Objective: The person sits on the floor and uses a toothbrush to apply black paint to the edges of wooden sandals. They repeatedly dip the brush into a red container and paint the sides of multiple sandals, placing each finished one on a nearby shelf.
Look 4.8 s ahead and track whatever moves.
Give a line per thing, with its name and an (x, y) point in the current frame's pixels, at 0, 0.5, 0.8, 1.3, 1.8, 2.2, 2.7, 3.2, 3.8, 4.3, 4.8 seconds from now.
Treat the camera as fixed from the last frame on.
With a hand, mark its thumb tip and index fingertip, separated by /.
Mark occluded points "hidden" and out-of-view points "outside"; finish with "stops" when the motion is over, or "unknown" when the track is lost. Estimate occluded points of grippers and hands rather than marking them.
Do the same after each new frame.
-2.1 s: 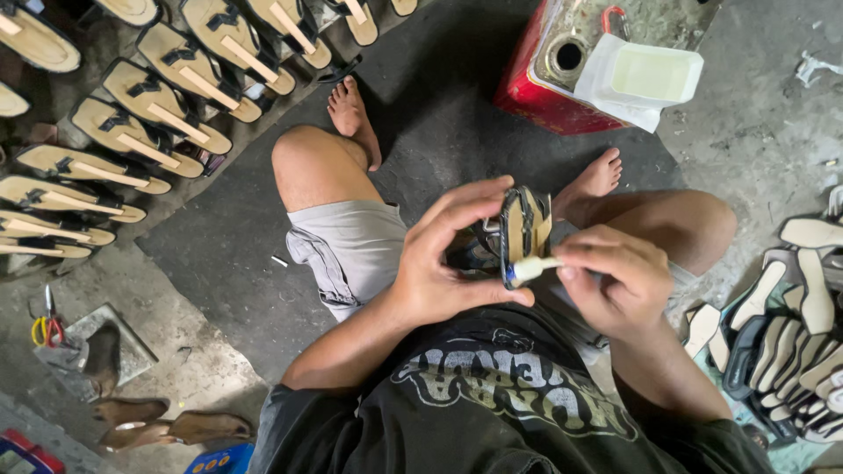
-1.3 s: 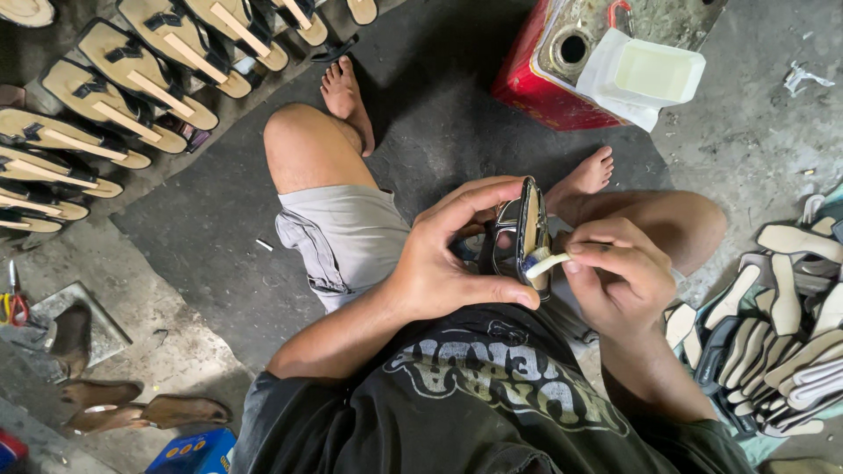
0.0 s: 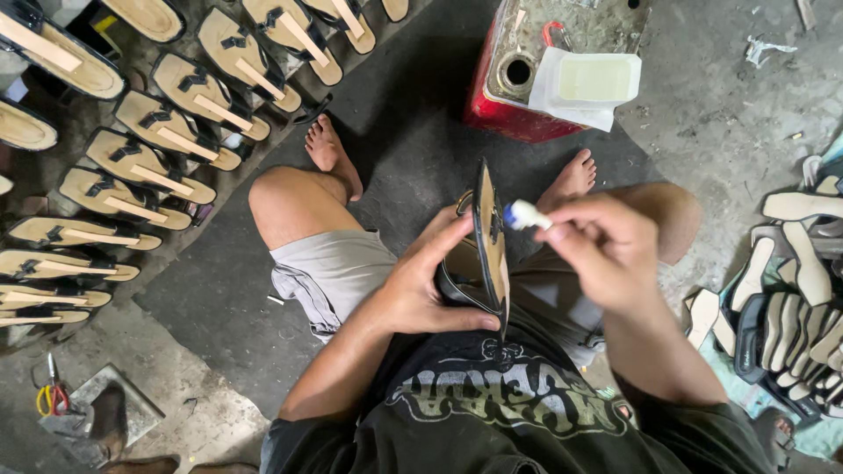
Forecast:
black-strapped sandal with tan sole: (487, 250) (496, 256) (498, 266) (489, 267) (487, 261) (454, 243) (446, 262) (459, 247) (458, 221) stops
white and blue toothbrush: (540, 220) (527, 227) (532, 244) (535, 274) (540, 298) (504, 304) (488, 238) (597, 86) (537, 221) (522, 280) (519, 262)
left hand: (489, 326)/(474, 218) (495, 341)/(488, 222) (496, 346)/(482, 213) (491, 338)/(467, 200) (485, 331)/(458, 197) (447, 304)/(436, 181) (412, 285)/(451, 202) (446, 265)/(438, 187) (456, 246)/(415, 163) (461, 255)/(410, 162) (464, 257)/(411, 166)
right hand: (555, 229)/(552, 218) (541, 235)/(545, 226) (538, 244)/(543, 234) (544, 265)/(549, 254) (551, 288)/(554, 277) (520, 288)/(524, 278) (514, 240)/(512, 231) (612, 98)/(610, 93) (556, 230)/(554, 215) (539, 271)/(537, 263) (534, 258)/(536, 248)

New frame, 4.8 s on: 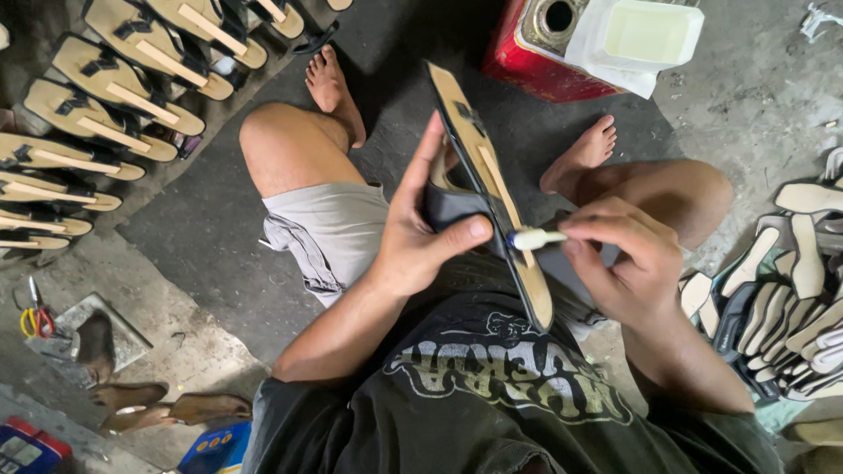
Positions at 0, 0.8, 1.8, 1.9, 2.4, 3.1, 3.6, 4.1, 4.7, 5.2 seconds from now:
black-strapped sandal with tan sole: (486, 195) (465, 180) (523, 176) (521, 165) (479, 173) (504, 180) (502, 186) (520, 209) (530, 232) (515, 247)
white and blue toothbrush: (548, 238) (555, 243) (627, 208) (621, 146) (658, 53) (531, 226) (534, 249) (543, 231) (593, 159) (582, 179)
left hand: (491, 230)/(437, 121) (479, 207)/(411, 110) (518, 209)/(512, 142) (515, 193)/(498, 129) (491, 198)/(460, 146) (496, 220)/(489, 217) (499, 210)/(485, 190) (507, 240)/(503, 185) (509, 236)/(534, 157) (509, 229)/(537, 139)
right hand: (564, 235)/(569, 225) (576, 242)/(583, 233) (573, 196)/(593, 194) (607, 169)/(620, 162) (677, 69)/(672, 55) (547, 240)/(546, 225) (548, 247)/(555, 239) (559, 231)/(567, 225) (605, 175)/(617, 162) (602, 179)/(615, 178)

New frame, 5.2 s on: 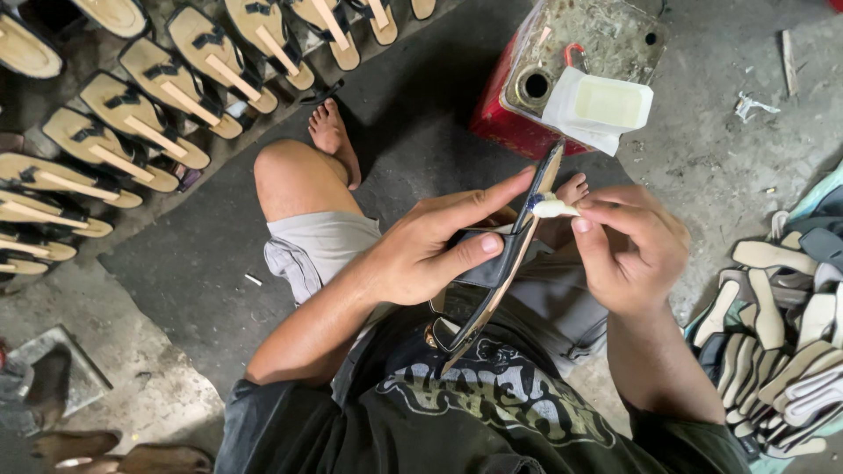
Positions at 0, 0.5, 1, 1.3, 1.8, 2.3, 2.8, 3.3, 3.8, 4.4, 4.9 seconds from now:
black-strapped sandal with tan sole: (507, 261) (501, 258) (500, 255) (482, 251) (459, 231) (482, 228) (486, 232) (482, 220) (480, 213) (484, 217) (483, 239)
white and blue toothbrush: (561, 209) (553, 222) (543, 235) (608, 108) (635, 117) (529, 240) (525, 245) (524, 275) (538, 302) (540, 302) (515, 254)
left hand: (502, 244)/(526, 170) (497, 231)/(517, 157) (490, 224)/(506, 157) (465, 200)/(472, 160) (440, 201)/(439, 162) (468, 215)/(442, 150) (477, 225)/(450, 154) (471, 220)/(438, 153) (473, 216)/(441, 150) (474, 215)/(442, 152) (462, 217)/(445, 155)
right hand: (577, 211)/(588, 209) (568, 219)/(579, 213) (560, 236)/(558, 229) (621, 125)/(622, 113) (650, 139)/(648, 129) (546, 249)/(549, 238) (548, 251)/(550, 242) (537, 273)/(542, 266) (553, 291)/(557, 284) (556, 292)/(559, 286) (531, 266)/(535, 255)

